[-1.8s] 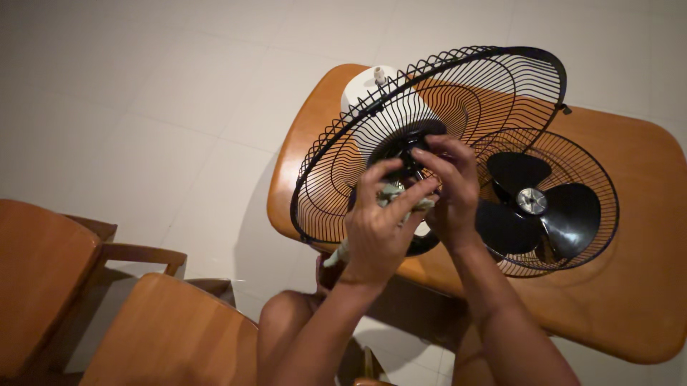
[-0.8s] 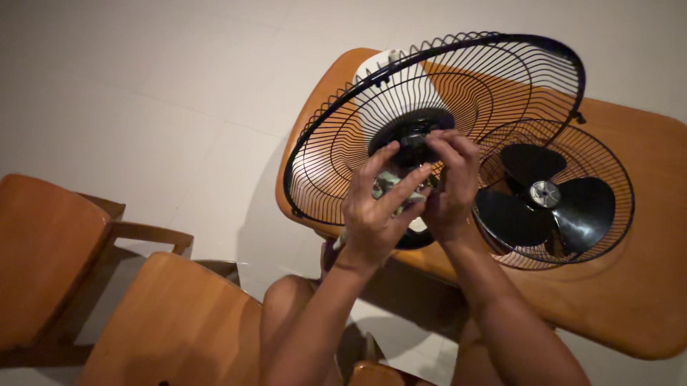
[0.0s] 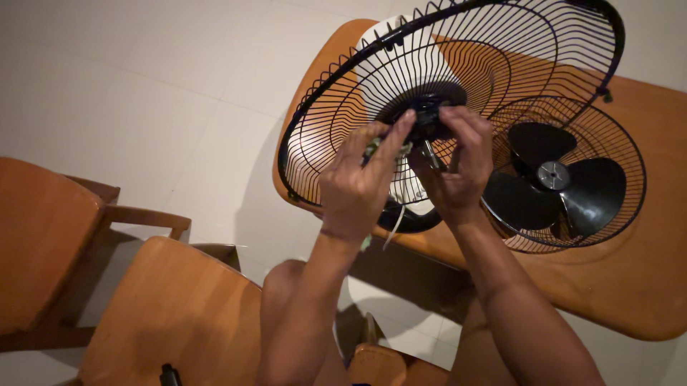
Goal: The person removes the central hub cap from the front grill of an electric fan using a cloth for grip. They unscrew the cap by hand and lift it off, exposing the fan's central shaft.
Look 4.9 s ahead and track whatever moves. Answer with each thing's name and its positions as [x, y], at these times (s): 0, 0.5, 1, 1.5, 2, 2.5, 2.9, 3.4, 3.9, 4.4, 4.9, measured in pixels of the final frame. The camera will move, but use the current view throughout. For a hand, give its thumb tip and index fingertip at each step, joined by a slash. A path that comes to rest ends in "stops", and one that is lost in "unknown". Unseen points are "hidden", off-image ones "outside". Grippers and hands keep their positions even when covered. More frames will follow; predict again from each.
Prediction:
light green cloth: [384, 153] [394, 151] [401, 153] [403, 158] [400, 157] [397, 150] [329, 212] [401, 151] [406, 148] [402, 148] [394, 146]
left hand: [387, 142]/[407, 109] [398, 157]/[403, 117] [404, 149]/[414, 115] [406, 158]/[408, 119] [404, 148]/[405, 121] [397, 141]/[411, 110] [401, 140]/[415, 111] [397, 139]/[400, 120] [393, 143]/[406, 110] [396, 126]/[399, 110] [394, 141]/[423, 105]
right hand: [404, 153]/[441, 116] [411, 141]/[445, 111] [415, 139]/[441, 110] [424, 151]/[443, 120] [416, 150]/[444, 116] [414, 145]/[448, 118] [412, 146]/[443, 119] [407, 143]/[437, 102] [411, 144]/[450, 109] [413, 147]/[425, 114] [418, 144]/[446, 116]

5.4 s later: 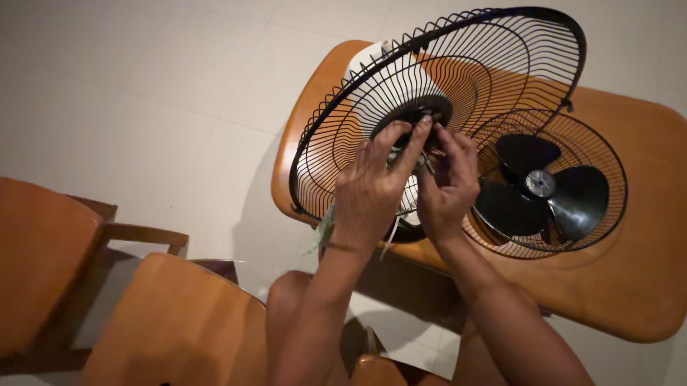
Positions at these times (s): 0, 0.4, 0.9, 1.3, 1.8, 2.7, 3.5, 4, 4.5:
black plastic hub cap nut: [422, 134] [426, 136] [428, 142] [421, 142] [418, 142] [415, 146] stops
light green cloth: [324, 229] [415, 165] [432, 180] [431, 178] [433, 181] [328, 233] [401, 181] stops
large black wire fan grille: [427, 116] [431, 118] [429, 119] [428, 126] [428, 126] [430, 128] [426, 132] stops
left hand: [396, 161]/[421, 119] [399, 159]/[424, 122] [413, 179]/[441, 144] [437, 183]/[433, 153] [435, 181]/[432, 159] [436, 186]/[433, 167] [436, 187]/[426, 163] stops
right hand: [416, 159]/[437, 128] [431, 151]/[439, 130] [435, 153]/[450, 132] [429, 156]/[439, 130] [420, 153]/[433, 131] [423, 160]/[417, 141] [430, 170]/[423, 138] [417, 165]/[430, 142] [422, 167]/[432, 146]

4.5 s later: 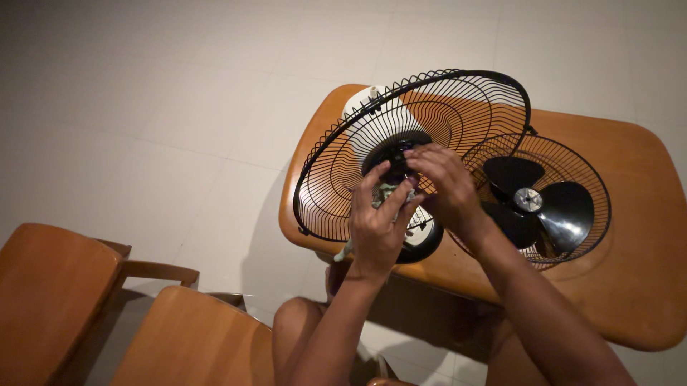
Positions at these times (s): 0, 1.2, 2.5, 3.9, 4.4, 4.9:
black plastic hub cap nut: [400, 165] [401, 165] [400, 165] [413, 162] [439, 211] [439, 196]
light green cloth: [389, 194] [388, 194] [390, 193] [399, 202] [400, 228] [402, 263]
left hand: [422, 198]/[410, 178] [422, 199]/[415, 177] [425, 198]/[416, 177] [419, 203]/[397, 165] [420, 222]/[434, 187] [417, 191]/[423, 176]
right hand: [408, 181]/[412, 161] [407, 178]/[414, 152] [407, 179]/[410, 155] [408, 188]/[428, 150] [443, 231]/[454, 189] [468, 198]/[435, 204]

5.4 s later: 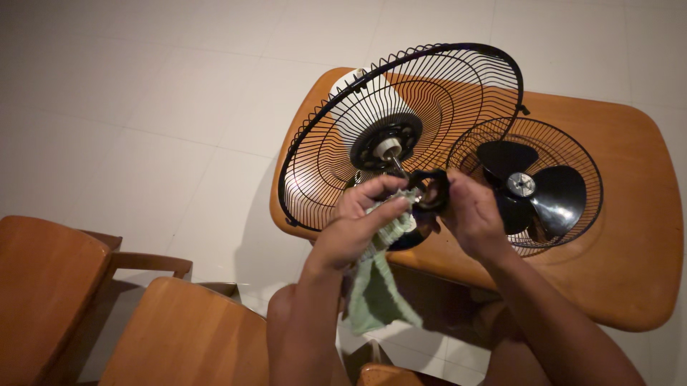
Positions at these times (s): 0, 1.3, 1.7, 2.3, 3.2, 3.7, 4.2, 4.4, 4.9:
black plastic hub cap nut: [428, 192] [415, 213] [415, 230] [409, 174] [390, 160] [392, 161] [389, 155] [386, 154] [388, 149]
light green cloth: [381, 268] [396, 216] [389, 284] [373, 209] [369, 192] [372, 193] [373, 188] stops
left hand: [400, 206]/[406, 193] [402, 211]/[400, 184] [407, 220]/[405, 209] [394, 208]/[393, 166] [384, 177]/[377, 153] [388, 181]/[375, 157] [372, 166]/[376, 147] [366, 166]/[372, 144] [369, 168]/[371, 141]
right hand: [458, 184]/[432, 198] [431, 229]/[422, 208] [400, 254]/[425, 206] [393, 189]/[424, 157] [376, 179]/[406, 142] [386, 182]/[407, 147] [384, 171]/[398, 140] stops

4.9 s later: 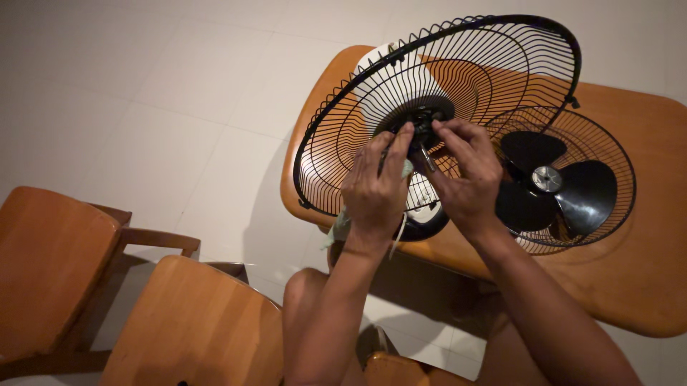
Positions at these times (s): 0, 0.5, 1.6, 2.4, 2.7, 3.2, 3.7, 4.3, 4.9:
black plastic hub cap nut: [422, 133] [422, 131] [420, 132] [426, 126] [429, 126] [434, 131] [437, 136] [426, 138] [435, 136]
light green cloth: [405, 169] [405, 166] [400, 168] [402, 165] [394, 160] [338, 216] [329, 218] [335, 241] [321, 229]
large black wire fan grille: [429, 117] [431, 114] [431, 114] [434, 112] [434, 113] [435, 118] [440, 129] stops
left hand: [399, 153]/[405, 124] [406, 151]/[403, 127] [399, 146]/[407, 125] [403, 145]/[410, 116] [403, 144]/[419, 114] [409, 147]/[426, 116] [413, 157]/[433, 123] [407, 160]/[412, 129] [403, 156]/[435, 125]
right hand: [419, 155]/[436, 124] [418, 152]/[435, 120] [419, 151]/[434, 130] [419, 149]/[429, 137] [418, 151]/[427, 137] [422, 156]/[429, 143] [423, 160]/[432, 146] [420, 160]/[429, 154] [421, 160]/[431, 152]

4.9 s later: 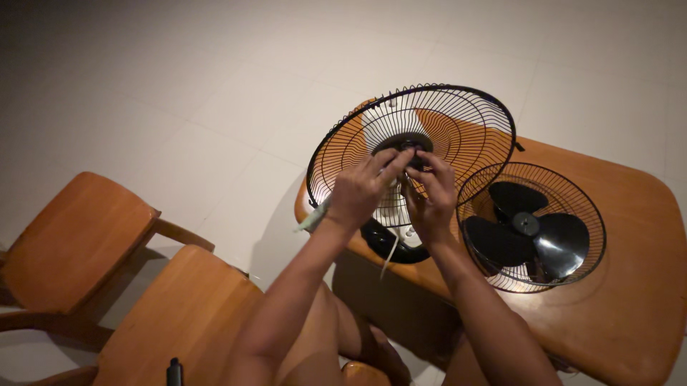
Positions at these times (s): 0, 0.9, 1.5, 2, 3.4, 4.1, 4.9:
light green cloth: [316, 218] [312, 215] [325, 223] [322, 218] [318, 217] [325, 220] [355, 205]
left hand: [386, 171]/[408, 148] [393, 183]/[404, 155] [390, 177]/[392, 152] [392, 175]/[403, 145] [389, 173]/[409, 148] [396, 171]/[408, 148] [360, 184]/[382, 158]
right hand: [402, 178]/[409, 171] [400, 176]/[406, 171] [399, 176]/[406, 170] [404, 175]/[408, 168] [400, 178]/[408, 168] [390, 175]/[418, 155] [394, 176]/[418, 154]

